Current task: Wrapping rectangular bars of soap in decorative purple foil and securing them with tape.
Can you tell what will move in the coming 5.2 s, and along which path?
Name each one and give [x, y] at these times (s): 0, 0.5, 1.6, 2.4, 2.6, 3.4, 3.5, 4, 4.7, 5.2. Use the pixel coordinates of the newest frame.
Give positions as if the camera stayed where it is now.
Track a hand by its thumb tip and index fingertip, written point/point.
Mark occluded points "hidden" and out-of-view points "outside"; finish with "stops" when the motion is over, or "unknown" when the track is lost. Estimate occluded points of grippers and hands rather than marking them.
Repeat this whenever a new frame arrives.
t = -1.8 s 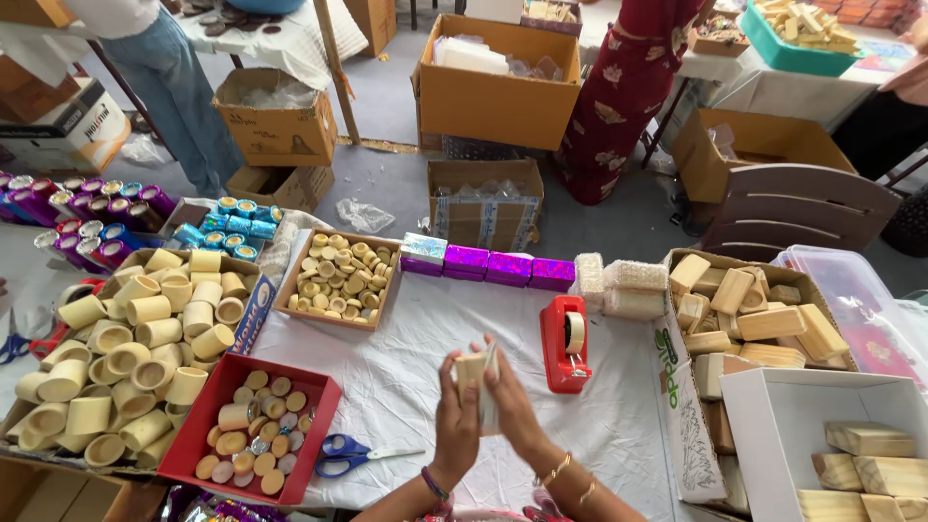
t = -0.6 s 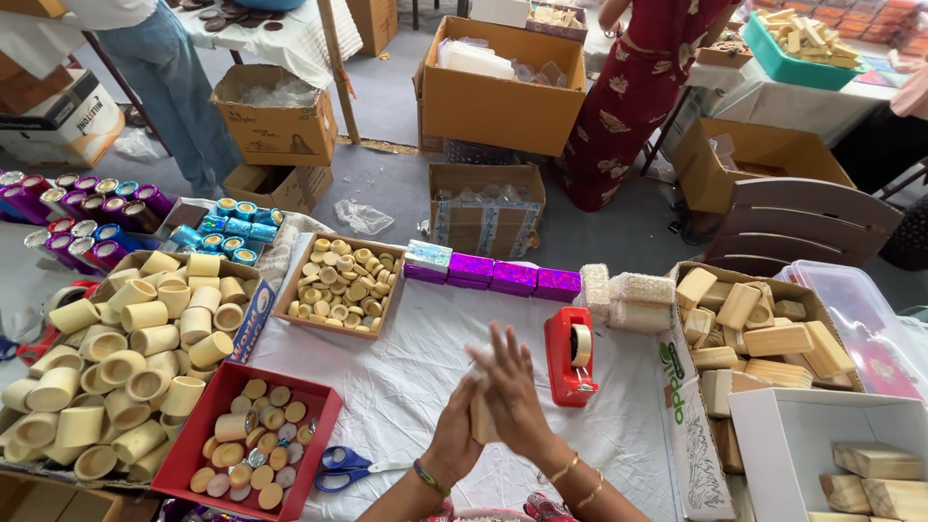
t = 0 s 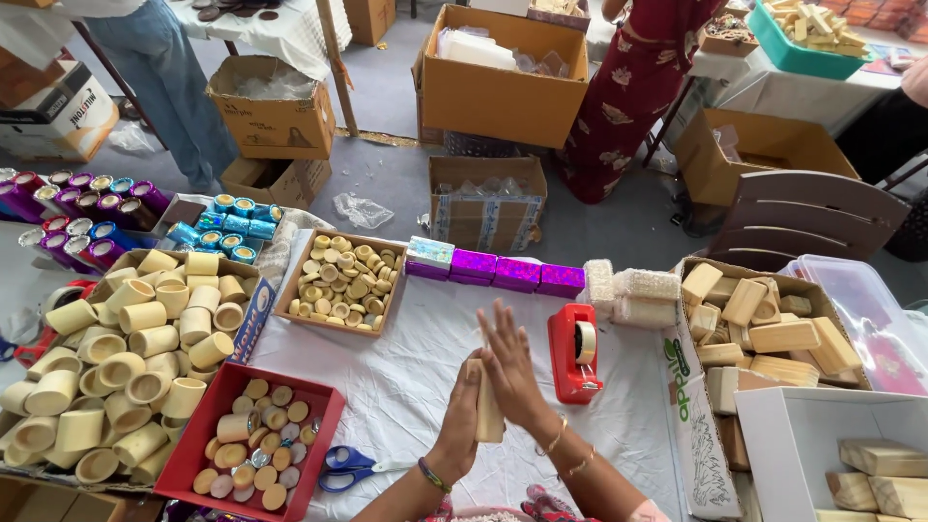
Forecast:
pale rectangular wooden block: [489, 402] [472, 365] [481, 387] [474, 367] [477, 365] [484, 378] [493, 400] [456, 354] [474, 404] [454, 360]
small whitish piece of sandpaper: [457, 393] [457, 385] [469, 355] [489, 341] [499, 345] [477, 364] [482, 345] [475, 355] [469, 359] [472, 382]
left hand: [471, 369]/[485, 350] [448, 350]/[474, 334] [471, 365]/[483, 346] [490, 359]/[471, 342] [471, 350]/[479, 340] [468, 370]/[473, 341] [473, 370]/[477, 349] [438, 341]/[445, 321] [447, 372]/[463, 361] [429, 340]/[440, 325]
right hand: [486, 352]/[483, 313] [463, 404]/[465, 354] [477, 368]/[481, 327] [498, 358]/[492, 331] [504, 370]/[494, 341] [489, 390]/[475, 349] [496, 373]/[489, 323] [478, 372]/[485, 325] [481, 368]/[479, 328] [473, 394]/[478, 347]

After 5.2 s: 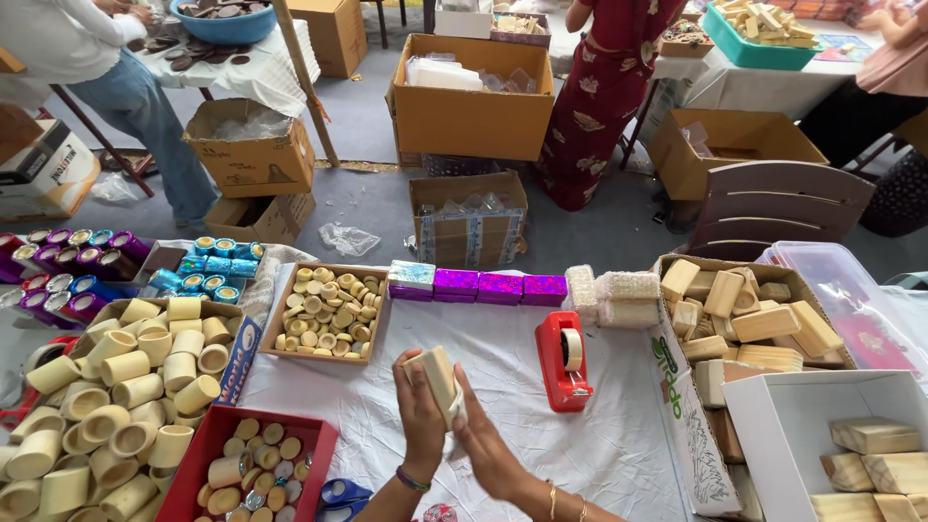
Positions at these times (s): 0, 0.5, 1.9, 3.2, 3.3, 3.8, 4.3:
pale rectangular wooden block: [438, 384] [469, 418] [459, 410] [479, 406] [458, 364] [468, 375] [457, 358]
small whitish piece of sandpaper: [457, 405] [474, 371] [484, 409] [475, 374] [453, 408] [469, 378] [463, 377]
left hand: [411, 367]/[422, 351] [444, 397]/[457, 377] [428, 385]/[448, 366] [465, 379]/[475, 361] [440, 377]/[449, 340] [451, 372]/[464, 348] [437, 359]/[454, 332]
right hand: [458, 417]/[461, 369] [483, 380]/[475, 345] [495, 413]/[478, 401] [475, 375]/[475, 331] [453, 417]/[441, 379] [469, 391]/[464, 352] [469, 388]/[472, 345]

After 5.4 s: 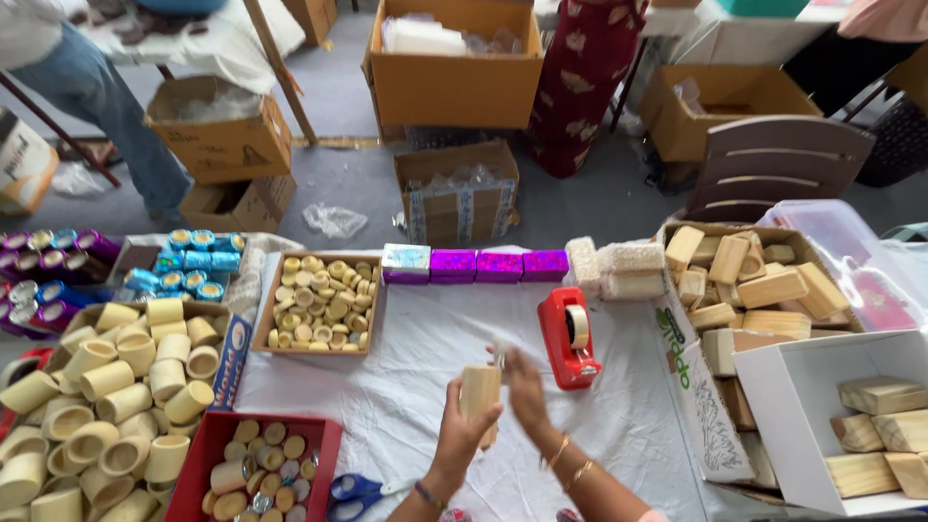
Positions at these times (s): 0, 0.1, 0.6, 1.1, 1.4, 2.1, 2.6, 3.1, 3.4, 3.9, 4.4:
pale rectangular wooden block: [480, 400] [474, 380] [472, 363] [468, 373] [472, 374] [467, 380] [474, 372] [465, 379] [464, 379] [473, 371] [471, 370]
small whitish piece of sandpaper: [499, 357] [516, 362] [462, 361] [489, 351] [490, 357] [480, 362] [455, 379] [473, 356] [475, 355] [457, 378] [487, 386]
left hand: [498, 404]/[476, 377] [485, 398]/[463, 373] [470, 376]/[461, 359] [470, 383]/[459, 366] [471, 389]/[458, 374] [470, 389]/[458, 374] [468, 394]/[456, 373] [470, 389]/[458, 374] [470, 390]/[459, 373] [468, 390]/[458, 373] [458, 389]/[458, 363]
right hand: [509, 356]/[494, 347] [522, 361]/[512, 361] [467, 369]/[461, 361] [486, 358]/[482, 353] [488, 367]/[484, 362] [480, 373]/[478, 368] [468, 383]/[464, 380] [475, 368]/[473, 366] [477, 367]/[476, 366] [471, 383]/[468, 378] [491, 397]/[490, 392]

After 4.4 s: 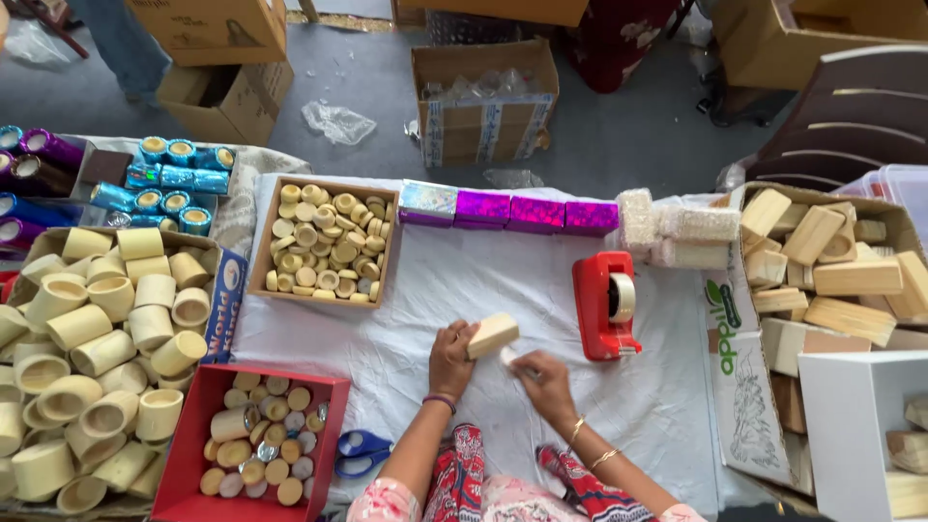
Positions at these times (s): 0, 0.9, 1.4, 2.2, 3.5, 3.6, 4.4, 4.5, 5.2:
small whitish piece of sandpaper: [509, 357] [509, 324] [482, 348] [501, 319] [505, 319] [476, 344] [491, 342] [504, 323] [484, 343]
left hand: [475, 353]/[478, 326] [493, 364]/[477, 334] stops
right hand: [513, 369]/[512, 364] [503, 334]/[506, 330] [487, 350]/[489, 347] [505, 325]/[505, 325] [497, 329]/[496, 324] [488, 346]/[487, 341] [492, 348]/[492, 343] [504, 335]/[504, 331] [500, 333]/[498, 331]

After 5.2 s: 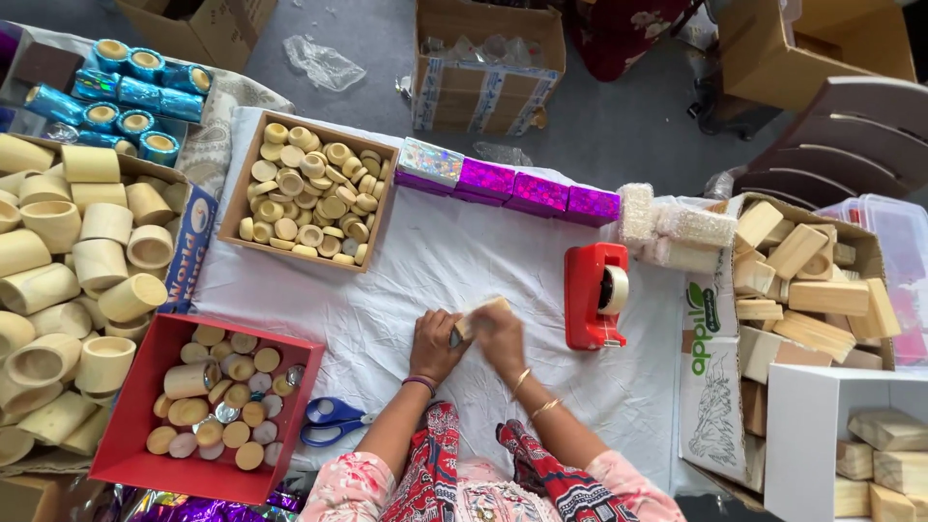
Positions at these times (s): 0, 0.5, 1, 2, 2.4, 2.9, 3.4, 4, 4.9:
small whitish piece of sandpaper: [467, 323] [498, 308] [474, 321] [488, 352] [501, 316] [496, 326] [472, 321] [484, 315] [502, 306]
right hand: [484, 315]/[482, 312] [496, 316]/[496, 312] [476, 328]/[479, 323] [494, 362]/[495, 357] [502, 313]/[504, 308] [489, 332]/[490, 327] [486, 319]/[485, 314] [492, 310]/[493, 305] [503, 315]/[503, 311]

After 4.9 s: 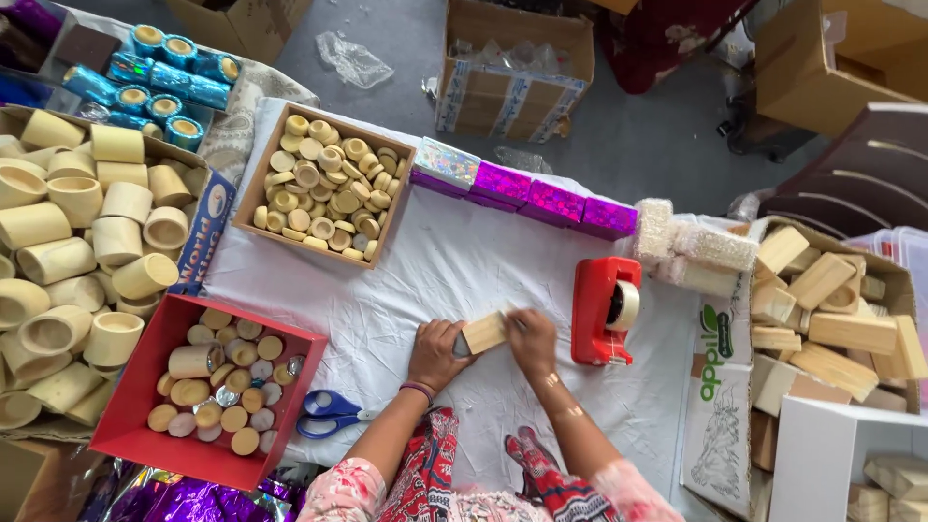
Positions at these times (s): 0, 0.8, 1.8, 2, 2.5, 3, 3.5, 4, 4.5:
pale rectangular wooden block: [483, 334] [496, 337] [486, 337] [494, 334] [479, 340] [484, 342] [490, 338] [503, 338] [536, 352]
small whitish piece of sandpaper: [506, 315] [514, 354] [514, 320] [479, 342] [494, 320] [507, 323] [484, 336] [476, 357] [548, 327]
left hand: [480, 353]/[464, 321] [491, 355]/[472, 324] [483, 353]/[474, 329] [478, 354]/[475, 329] [482, 356]/[472, 335] [483, 357]/[474, 330] [481, 357]/[472, 331] [483, 364]/[481, 330] [539, 368]/[537, 341]
right hand: [507, 324]/[507, 320] [513, 362]/[515, 358] [512, 330]/[514, 325] [486, 351]/[486, 343] [494, 337]/[495, 330] [498, 343]/[497, 338] [495, 338]/[494, 331] [483, 371]/[484, 367] [557, 330]/[557, 329]

